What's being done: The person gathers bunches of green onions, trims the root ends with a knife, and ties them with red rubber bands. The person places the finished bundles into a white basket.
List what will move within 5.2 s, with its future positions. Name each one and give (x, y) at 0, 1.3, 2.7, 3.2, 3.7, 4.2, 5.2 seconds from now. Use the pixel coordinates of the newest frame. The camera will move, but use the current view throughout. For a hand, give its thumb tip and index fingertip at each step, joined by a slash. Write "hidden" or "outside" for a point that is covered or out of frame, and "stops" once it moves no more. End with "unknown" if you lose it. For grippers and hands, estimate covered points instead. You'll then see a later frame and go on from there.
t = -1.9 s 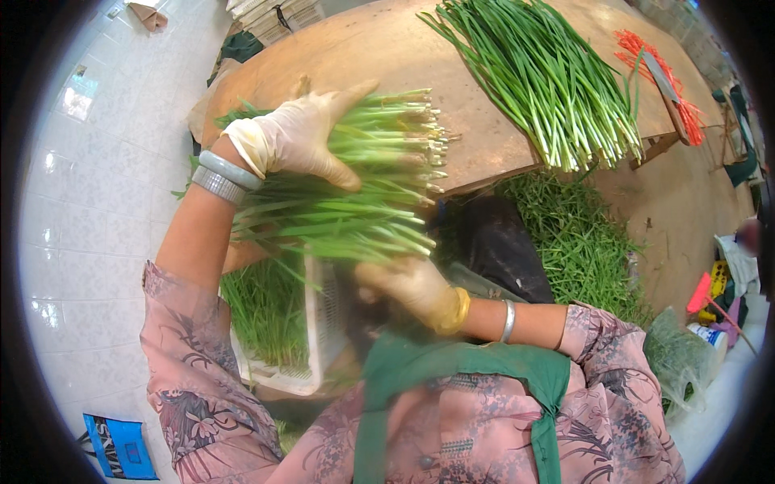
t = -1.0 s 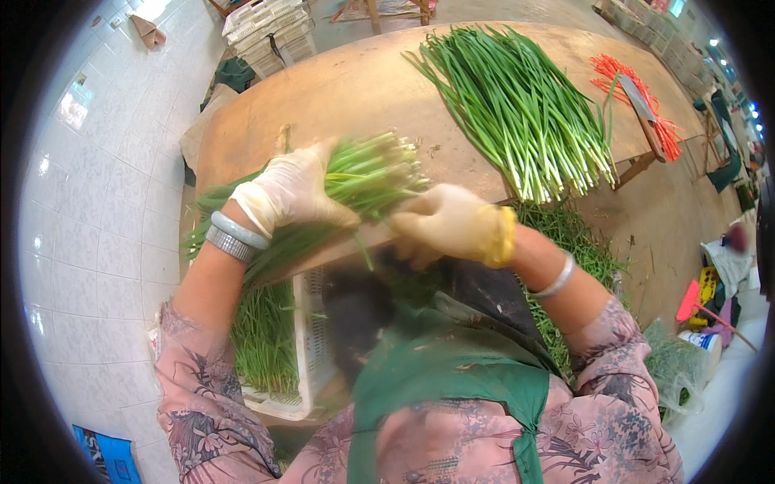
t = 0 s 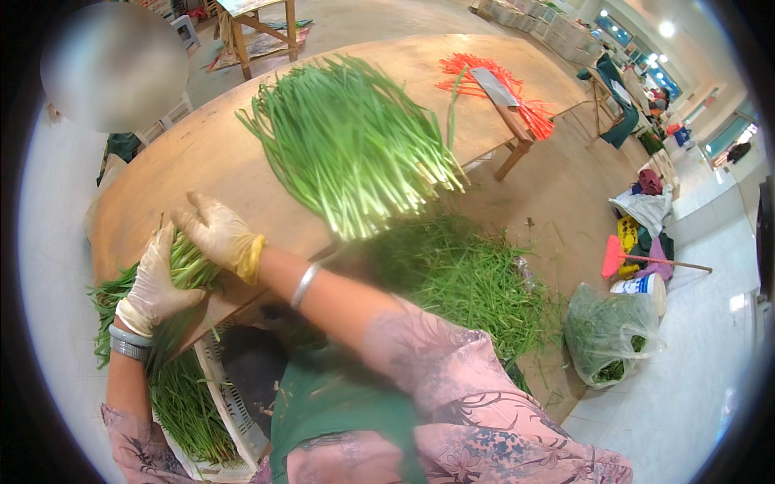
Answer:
bunch of green onions: (157, 290) (156, 299) (170, 311) (166, 301) (140, 324) (142, 311) (136, 325)
cleaver with wooden handle: (499, 94) (377, 150) (270, 227) (244, 190) (229, 199) (266, 170) (248, 302)
left hand: (197, 291)/(180, 221) (219, 282)/(198, 240) (231, 274)/(208, 242) (230, 271)/(207, 241) (200, 294)/(186, 270) (199, 286)/(177, 240) (173, 307)/(143, 234)
right hand: (178, 216)/(195, 195) (413, 215)/(408, 207) (295, 265)/(304, 261) (294, 239)/(295, 231) (260, 254)/(257, 238) (263, 209)/(266, 202) (266, 324)/(268, 319)

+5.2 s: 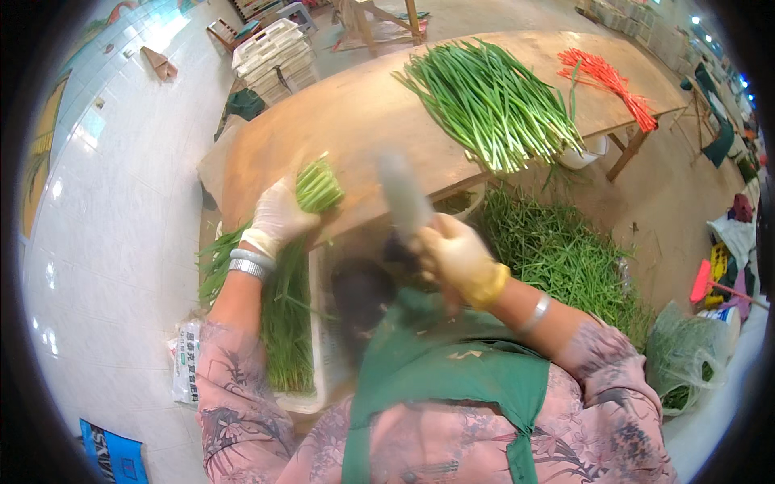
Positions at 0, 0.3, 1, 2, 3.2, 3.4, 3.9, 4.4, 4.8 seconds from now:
bunch of green onions: (269, 224) (302, 203) (430, 111) hidden (410, 123) (410, 122) hidden hidden hidden
cleaver with wooden handle: (407, 203) (577, 255) (593, 222) (565, 87) (554, 80) (554, 80) (554, 80) hidden hidden
pile of trimmed green onions: (490, 103) (490, 103) (490, 103) (490, 103) (490, 103) (492, 98) (484, 84) (476, 80) (476, 80)
left hand: (314, 215)/(300, 149) (351, 215)/(360, 143) (412, 138)/(472, 103) unknown
right hand: (416, 228)/(415, 228) (598, 297)/(595, 296) (606, 279)/(598, 266) (581, 120)/(570, 97) (572, 162)/(559, 148) (552, 105)/(559, 84) (533, 95)/(534, 72) (555, 114)/(539, 93) (428, 280)/(411, 283)

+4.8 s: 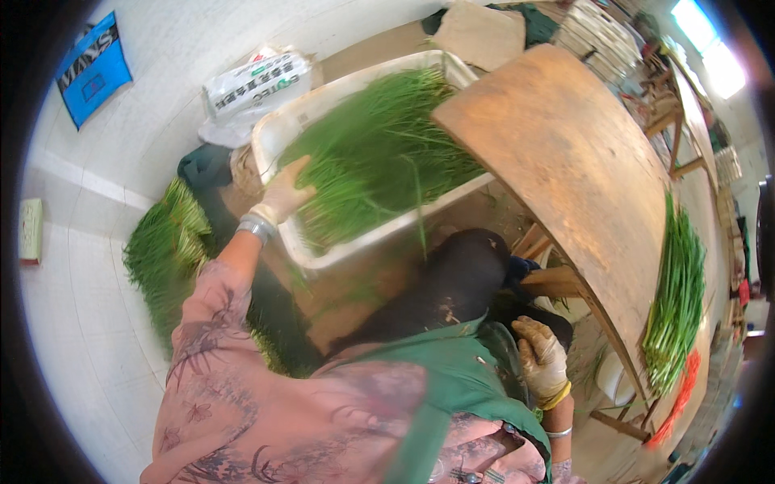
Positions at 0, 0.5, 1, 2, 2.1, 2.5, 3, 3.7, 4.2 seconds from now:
bunch of green onions: hidden (353, 198) (364, 192) (363, 183) (363, 181) (361, 184) (369, 183) (400, 187) (411, 197)
left hand: (315, 191)/(305, 161) (322, 195)/(306, 151) (341, 226)/(332, 185) (334, 216)/(332, 173) (331, 214)/(331, 175) (347, 203)/(340, 202) (387, 184)/(370, 198) (420, 189)/(397, 202) (349, 187)/(338, 222)
right hand: (525, 342)/(518, 328) (535, 346)/(528, 336) (525, 342)/(518, 334) (520, 325)/(511, 318) (514, 306)/(506, 299) (392, 226)/(376, 238) (383, 198)/(346, 218) (394, 212)/(373, 215) (430, 213)/(413, 222)

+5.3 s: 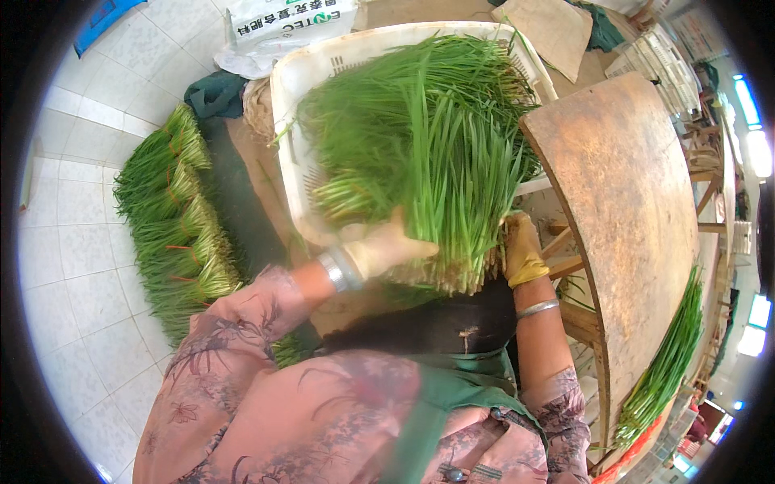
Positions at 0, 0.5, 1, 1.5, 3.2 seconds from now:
bunch of green onions: (458, 194) (443, 187) (382, 171) (361, 196) (646, 226)
left hand: (430, 253)/(393, 209) (432, 219)/(430, 198) (344, 243)/(370, 233) (358, 273)/(387, 281) (618, 333)/(627, 329)
right hand: (508, 211)/(491, 211) (468, 208)/(452, 210) (372, 233)/(386, 193) (383, 284)/(387, 254) (636, 334)/(686, 286)

